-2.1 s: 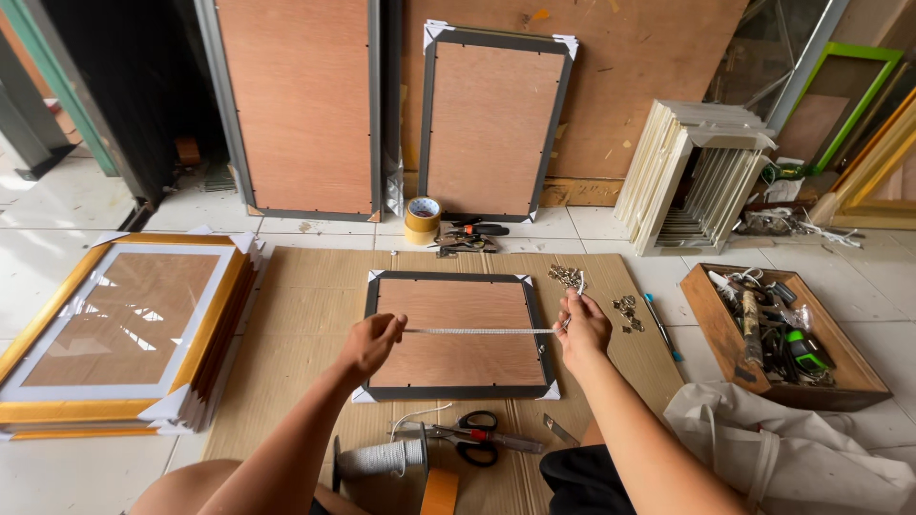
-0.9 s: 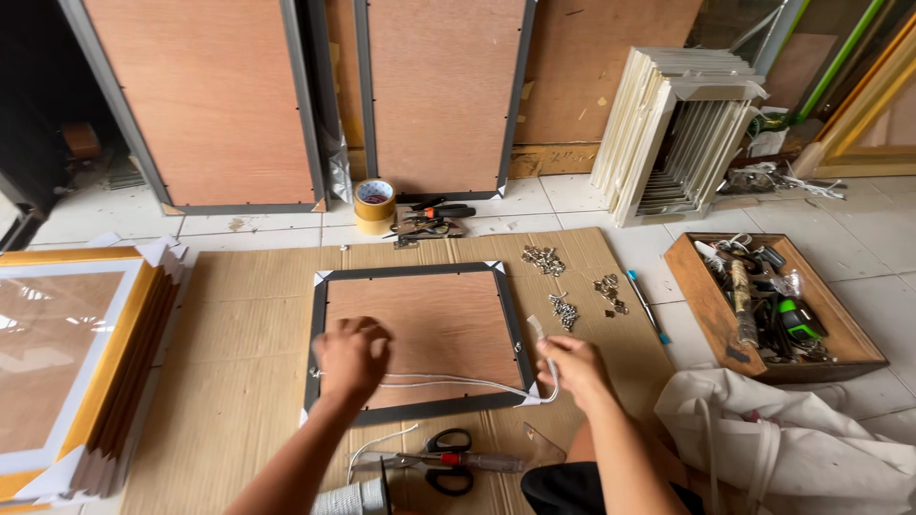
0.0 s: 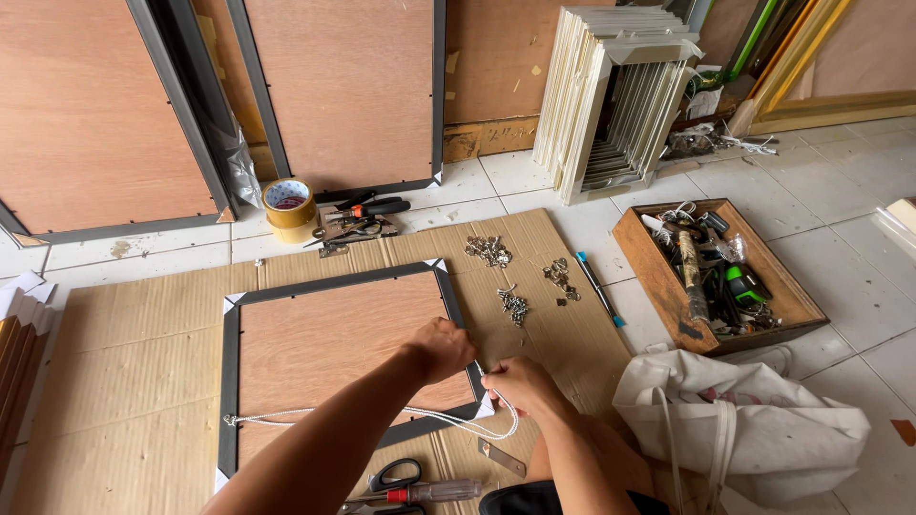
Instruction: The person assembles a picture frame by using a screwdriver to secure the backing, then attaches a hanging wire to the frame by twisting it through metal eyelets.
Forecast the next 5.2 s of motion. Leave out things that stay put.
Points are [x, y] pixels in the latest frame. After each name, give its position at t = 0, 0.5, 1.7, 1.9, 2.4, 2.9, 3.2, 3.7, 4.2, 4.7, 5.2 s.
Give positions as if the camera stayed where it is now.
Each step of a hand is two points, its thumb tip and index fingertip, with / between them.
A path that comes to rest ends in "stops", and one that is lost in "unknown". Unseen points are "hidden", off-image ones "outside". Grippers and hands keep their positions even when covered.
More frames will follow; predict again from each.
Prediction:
white hanging cord: [422, 413] [424, 418] [415, 409] [422, 369] [335, 392] [342, 389] [339, 390] [332, 393] [341, 389] stops
left hand: [459, 357]/[454, 359] [458, 356]/[461, 353] [464, 323]/[463, 322] [457, 317]/[473, 303] [457, 371]/[460, 342] [461, 350]/[466, 351] [460, 347]/[464, 345] [458, 353]/[461, 346] [463, 357]/[461, 346] [459, 346]/[470, 333] [454, 339]/[467, 341]
right hand: [486, 386]/[487, 387] [481, 389]/[481, 392] [460, 328]/[464, 329] [494, 299]/[487, 295] [474, 374]/[478, 379] [458, 390]/[464, 394] [456, 388]/[462, 390] [467, 372]/[468, 376] [466, 367]/[469, 374] [463, 359]/[467, 365] [461, 353]/[464, 341]

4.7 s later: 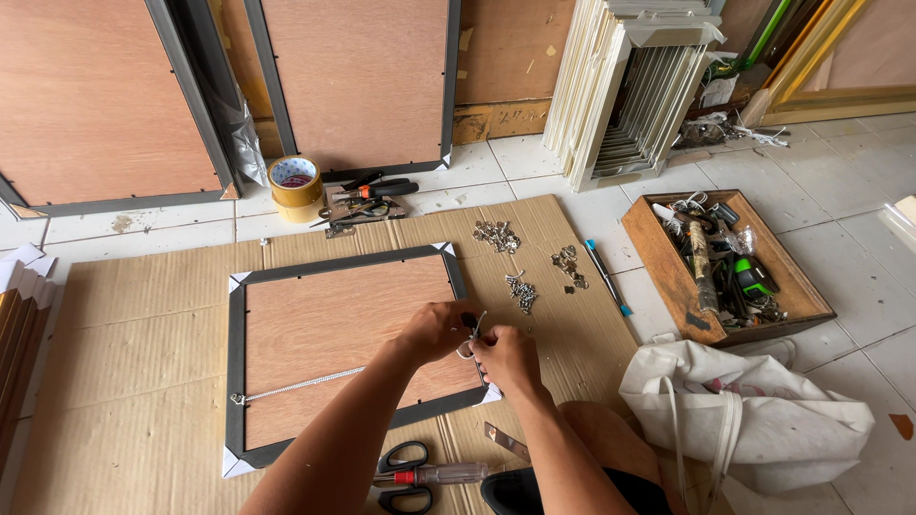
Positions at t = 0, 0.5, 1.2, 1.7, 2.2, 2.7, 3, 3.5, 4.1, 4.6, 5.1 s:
white hanging cord: [348, 372] [350, 372] [349, 368] [353, 369] [357, 368] [358, 367] [358, 366] [359, 366] [359, 367] [339, 373] [329, 402]
left hand: [468, 332]/[479, 319] [463, 325]/[476, 326] [462, 334]/[465, 332] [468, 314]/[465, 321] [481, 316]/[487, 319] [471, 326]/[480, 300] [474, 331]/[490, 305] [475, 329]/[479, 313] [477, 312]/[460, 291] [428, 347]/[421, 338] [426, 423]/[429, 374]
right hand: [473, 345]/[476, 350] [471, 339]/[473, 326] [494, 334]/[498, 323] [478, 340]/[483, 347] [481, 330]/[478, 331] [480, 333]/[482, 318] [480, 326]/[496, 316] [475, 324]/[488, 316] [471, 321]/[474, 313] [443, 346]/[438, 342] [432, 364]/[423, 361]

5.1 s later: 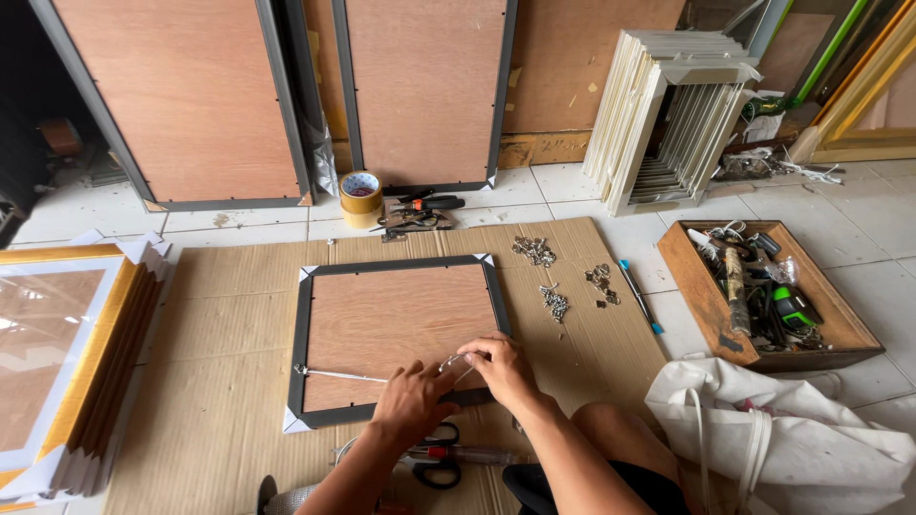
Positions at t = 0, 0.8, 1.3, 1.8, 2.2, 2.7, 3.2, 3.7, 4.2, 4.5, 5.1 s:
white hanging cord: [375, 379] [404, 373] [393, 373] [386, 372] [388, 372] [389, 370] [389, 368] [408, 369] stops
flat metal cutter blade: [517, 425] [536, 443] [504, 336] [475, 341] [466, 338] [469, 350] [464, 341] [535, 349] [529, 361] stops
brown packing tape roll: hidden hidden hidden hidden hidden hidden [406, 510] [406, 510] [406, 510] [414, 482] [386, 398]
short piece of white cord: hidden hidden hidden hidden hidden hidden hidden [428, 342] [251, 384] stops
left hand: [458, 410]/[463, 366] [489, 353]/[480, 331] [465, 344]/[470, 347] [460, 350]/[458, 355] [462, 351]/[462, 355] [463, 347]/[464, 352] [461, 347]/[464, 353] [435, 346]/[438, 334] [359, 472]/[362, 458] [339, 455]/[358, 456] [349, 452]/[363, 450]
right hand: [467, 357]/[459, 353] [535, 440]/[534, 432] [507, 340]/[506, 337] [479, 360]/[480, 345] [470, 355]/[468, 342] [476, 367]/[474, 352] [471, 356]/[464, 343] [524, 353]/[545, 349] outside/[382, 481] outside/[389, 489] [379, 416]/[372, 419]

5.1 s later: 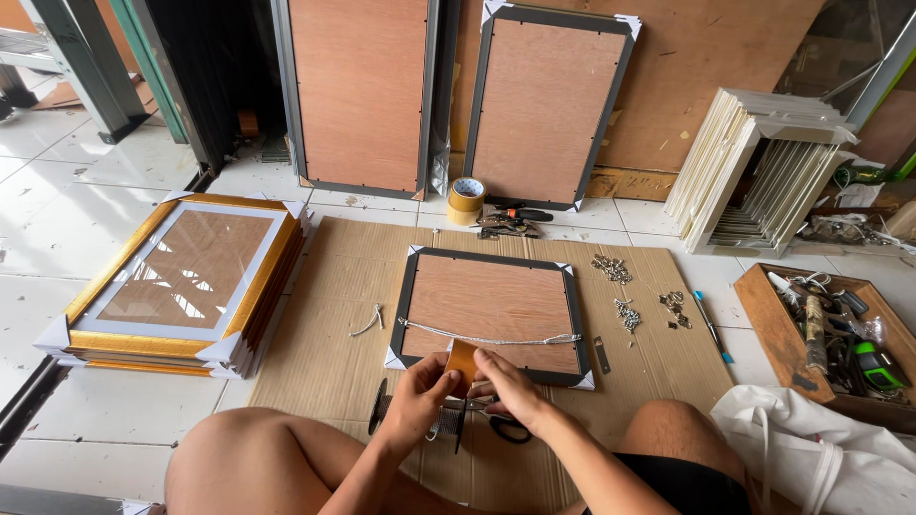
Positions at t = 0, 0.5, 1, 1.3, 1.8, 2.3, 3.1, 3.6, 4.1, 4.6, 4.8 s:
brown packing tape roll: [462, 368] [478, 386] [470, 366] [481, 368] [476, 368] [489, 364] [465, 352] [451, 352] [463, 354] [458, 353] [456, 358]
left hand: [458, 370]/[466, 373] [449, 417]/[477, 401] [462, 380]/[480, 344] [471, 379]/[487, 365] [466, 361]/[459, 378] [475, 364]/[483, 356] [461, 363]/[472, 351] [456, 366]/[447, 367] [462, 371]/[466, 364] [458, 371]/[449, 372] [458, 377]/[447, 374]
right hand: [481, 352]/[467, 362] [497, 344]/[471, 400] [469, 362]/[469, 336] [495, 324]/[471, 362] [482, 345]/[471, 332] [512, 320]/[463, 364] [471, 354]/[479, 316] [469, 359]/[474, 353] [471, 366]/[478, 355] [471, 361]/[488, 361] [473, 365]/[493, 365]

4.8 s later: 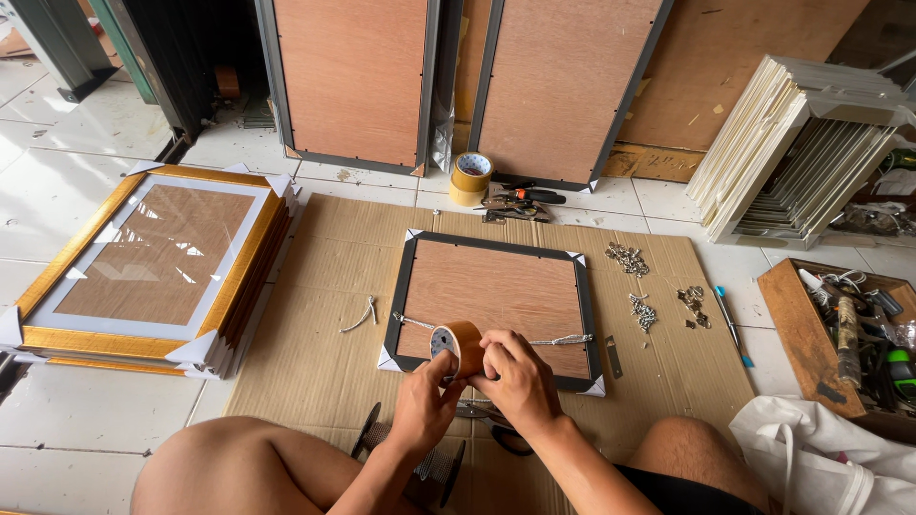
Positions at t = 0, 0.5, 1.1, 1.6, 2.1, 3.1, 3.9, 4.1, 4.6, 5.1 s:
brown packing tape roll: [457, 349] [457, 351] [453, 352] [441, 351] [458, 351] [458, 353] [470, 378] [486, 401] [500, 411] [497, 406]
left hand: [459, 384]/[447, 382] [461, 385]/[451, 381] [457, 386]/[454, 378] [454, 370]/[445, 373] [456, 383]/[457, 382] [459, 386]/[455, 383] [474, 363]/[454, 377] [495, 381]/[476, 360] [514, 388]/[514, 358] [508, 381]/[503, 350]
right hand: [476, 372]/[498, 377] [474, 378]/[496, 368] [485, 357]/[488, 332] [506, 350]/[504, 347] [492, 361]/[494, 332] [492, 355]/[495, 343] [492, 346]/[495, 354] [508, 352]/[506, 358] [608, 354]/[626, 343] [608, 343]/[618, 358]

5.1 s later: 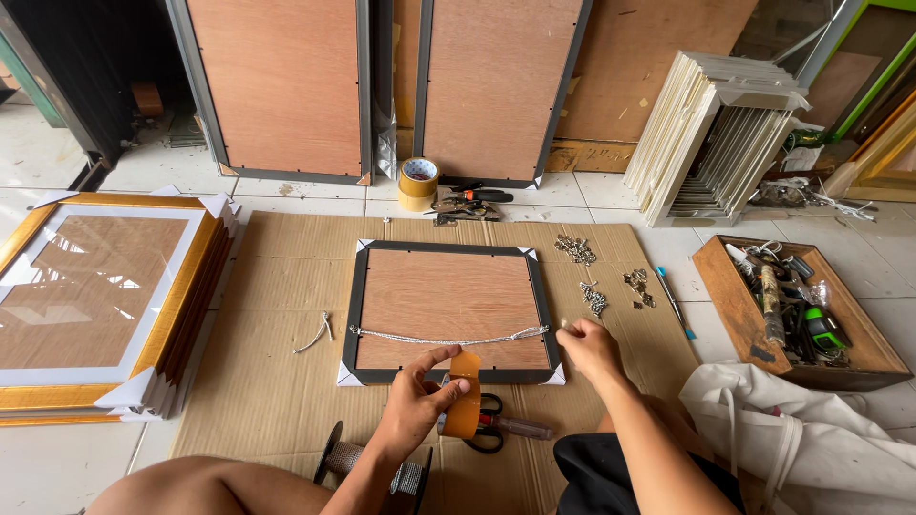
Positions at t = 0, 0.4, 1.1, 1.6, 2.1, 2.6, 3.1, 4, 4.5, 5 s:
flat metal cutter blade: [564, 328] [468, 351] [446, 364] [573, 373] [587, 376] [587, 376] [587, 376] hidden hidden hidden
brown packing tape roll: [461, 408] [454, 402] [455, 408] [461, 415] [464, 414] [503, 435] stops
small piece of brown tape: hidden hidden hidden hidden [474, 369] [536, 334] [537, 313] [530, 322] stops
left hand: [467, 381]/[460, 352] [460, 379]/[452, 348] [463, 384]/[453, 353] [476, 407]/[471, 364] [478, 408]/[469, 356] [515, 358]/[512, 352] [519, 331]/[519, 329] [513, 326]/[512, 331] [514, 328]/[511, 332] [504, 332]/[498, 330]
right hand: [562, 333]/[572, 346] [477, 359]/[475, 332] [460, 370]/[451, 364] [590, 374]/[579, 371] [475, 368]/[478, 369] [544, 337]/[531, 306] [537, 316]/[535, 314] [525, 329]/[511, 289] [526, 330]/[517, 291] [532, 327]/[522, 296]

